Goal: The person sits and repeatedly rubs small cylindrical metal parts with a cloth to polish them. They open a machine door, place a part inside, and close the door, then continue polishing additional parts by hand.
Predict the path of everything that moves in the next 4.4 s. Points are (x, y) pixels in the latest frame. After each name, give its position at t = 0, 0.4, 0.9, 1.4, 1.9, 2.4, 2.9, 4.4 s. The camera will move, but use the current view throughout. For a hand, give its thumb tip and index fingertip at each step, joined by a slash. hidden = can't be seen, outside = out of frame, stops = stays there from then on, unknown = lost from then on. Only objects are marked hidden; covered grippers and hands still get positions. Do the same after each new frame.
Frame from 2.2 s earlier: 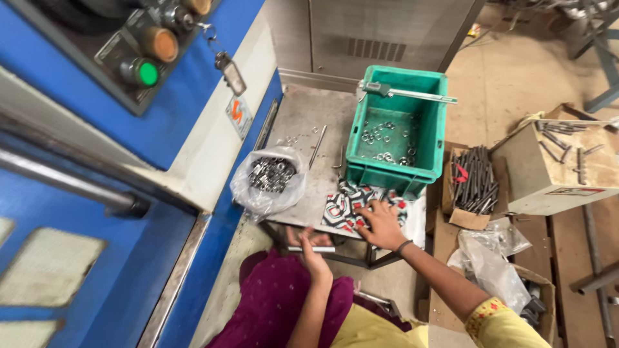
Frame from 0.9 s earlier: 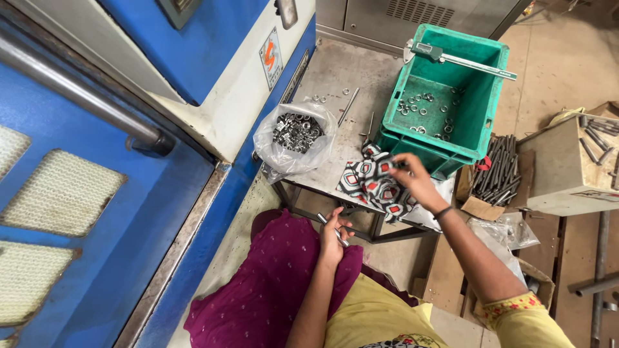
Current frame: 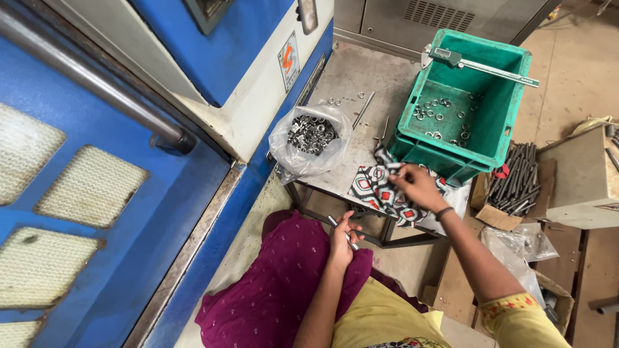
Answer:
short silver metal rod: (342, 233) (343, 231) (346, 229) (294, 234) (241, 280) (251, 274) (253, 269) (256, 268)
black, white and red patterned cloth: (392, 189) (390, 187) (383, 179) stops
left hand: (344, 216)/(352, 213) (344, 215)/(351, 211) (352, 212)/(355, 211) (291, 229)/(291, 218) (240, 280)/(241, 274) (242, 275)/(247, 271) (246, 274)/(249, 271) (249, 270)/(251, 266)
right hand: (392, 178)/(401, 182) (395, 175)/(383, 194) (396, 169)/(386, 181) (323, 190)/(318, 192) (249, 257)/(239, 251) (261, 253)/(249, 250) (264, 256)/(253, 254) (264, 255)/(255, 254)

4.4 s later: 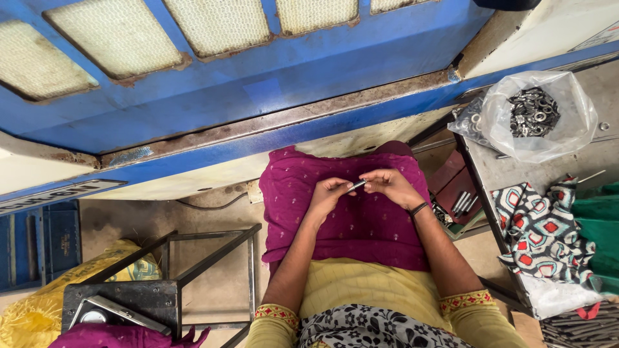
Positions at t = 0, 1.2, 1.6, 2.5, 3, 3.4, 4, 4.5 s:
short silver metal rod: (354, 188) (352, 179) (367, 182) (359, 190) (360, 194) stops
small metal ring: (365, 182) (351, 173) (353, 178) (344, 189) hidden hidden hidden hidden
left hand: (350, 184)/(353, 183) (351, 187)/(347, 169) (337, 185)/(339, 173) (342, 189)/(349, 183) stops
right hand: (368, 185)/(361, 177) (348, 189)/(346, 183) (366, 188)/(363, 180) (365, 196)/(361, 186) (364, 197)/(364, 190) (365, 200)/(366, 190) stops

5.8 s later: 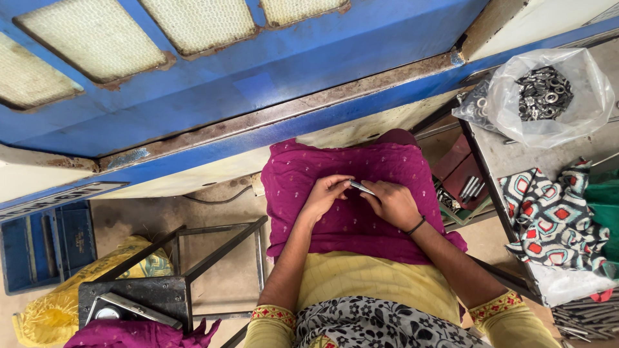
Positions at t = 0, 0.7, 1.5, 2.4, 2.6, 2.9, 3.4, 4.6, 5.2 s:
short silver metal rod: (364, 189) (363, 189) (361, 191) (365, 193) (364, 192) (364, 194) (364, 195) (372, 203) (371, 202)
left hand: (348, 183)/(354, 177) (350, 188)/(356, 181) (353, 190)/(357, 184) (353, 191)/(360, 189) (353, 191)/(361, 188) (351, 192)/(357, 189) (351, 193)/(354, 191) (356, 195)/(362, 194) (355, 195)/(363, 194)
right hand: (363, 196)/(364, 182) (363, 195)/(364, 184) (363, 196)/(362, 188) (365, 200)/(368, 190) (364, 199)/(367, 190) (362, 201)/(365, 192) (356, 202)/(373, 197) (366, 206)/(373, 205) (363, 205)/(370, 203)

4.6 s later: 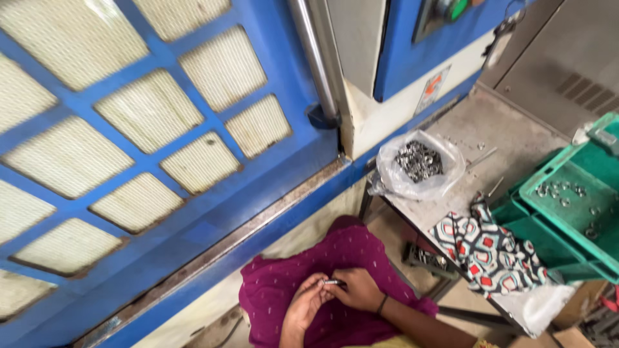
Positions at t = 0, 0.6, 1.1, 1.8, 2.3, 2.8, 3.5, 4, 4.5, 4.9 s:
short silver metal rod: (335, 282) (333, 282) (322, 269) (320, 268) (318, 265) stops
small metal ring: hidden (324, 281) (316, 269) (315, 269) (314, 268) (315, 270) (308, 266) (310, 262) hidden hidden
left hand: (321, 282)/(326, 278) (320, 282)/(327, 277) (312, 273)/(317, 265) (308, 269)/(314, 264) (311, 271)/(317, 262) (312, 273)/(316, 264) (304, 268)/(309, 258) (308, 266)/(309, 257) stops
right hand: (327, 288)/(334, 284) (325, 288)/(332, 284) (318, 275)/(320, 269) (315, 275)/(320, 270) (316, 271)/(320, 266) (318, 271)/(320, 267) (319, 268)/(322, 263) (320, 266)/(318, 257) stops

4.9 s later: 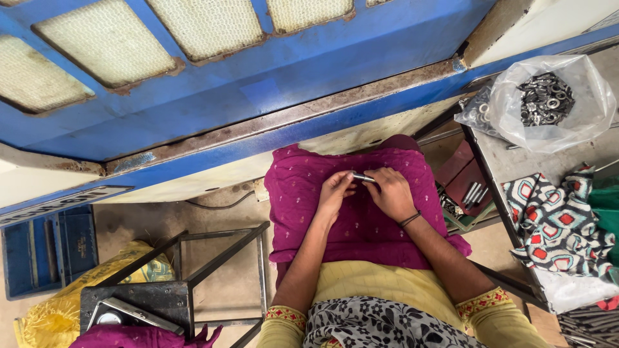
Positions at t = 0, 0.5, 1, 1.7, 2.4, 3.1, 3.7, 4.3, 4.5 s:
short silver metal rod: (366, 178) (361, 181) (359, 182) (359, 184) (359, 188) (357, 189) (361, 189) stops
left hand: (350, 176)/(355, 172) (351, 186)/(352, 175) (349, 185)/(351, 180) (348, 185)/(350, 180) (348, 190)/(350, 178) (348, 194)/(351, 182) (349, 187)/(353, 183) stops
right hand: (366, 183)/(367, 173) (364, 186)/(364, 176) (363, 187)/(363, 177) (364, 189)/(362, 181) stops

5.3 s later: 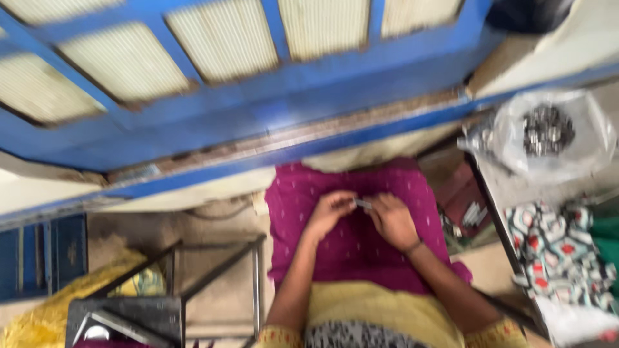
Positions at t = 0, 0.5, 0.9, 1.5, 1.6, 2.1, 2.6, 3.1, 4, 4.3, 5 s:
short silver metal rod: (365, 204) (364, 200) (365, 201) (366, 201) (366, 201) (364, 203) (364, 203) (364, 204) (430, 211) (442, 211) (361, 202)
left hand: (354, 205)/(356, 194) (352, 199)/(355, 192) (353, 197)/(356, 194) (351, 199)/(357, 189) (352, 199)/(358, 189) (353, 198)/(357, 199) (351, 201)/(357, 193) (358, 206)/(361, 202) (415, 202)/(421, 195) (428, 201)/(434, 195) (347, 194)/(354, 197)
right hand: (369, 211)/(367, 200) (366, 206)/(365, 196) (366, 207)/(365, 196) (366, 206)/(366, 196) (366, 206)/(365, 196) (363, 209)/(363, 198) (364, 208)/(366, 199) (363, 211)/(367, 203) (427, 217)/(433, 207) (441, 218)/(446, 202) (359, 206)/(360, 195)

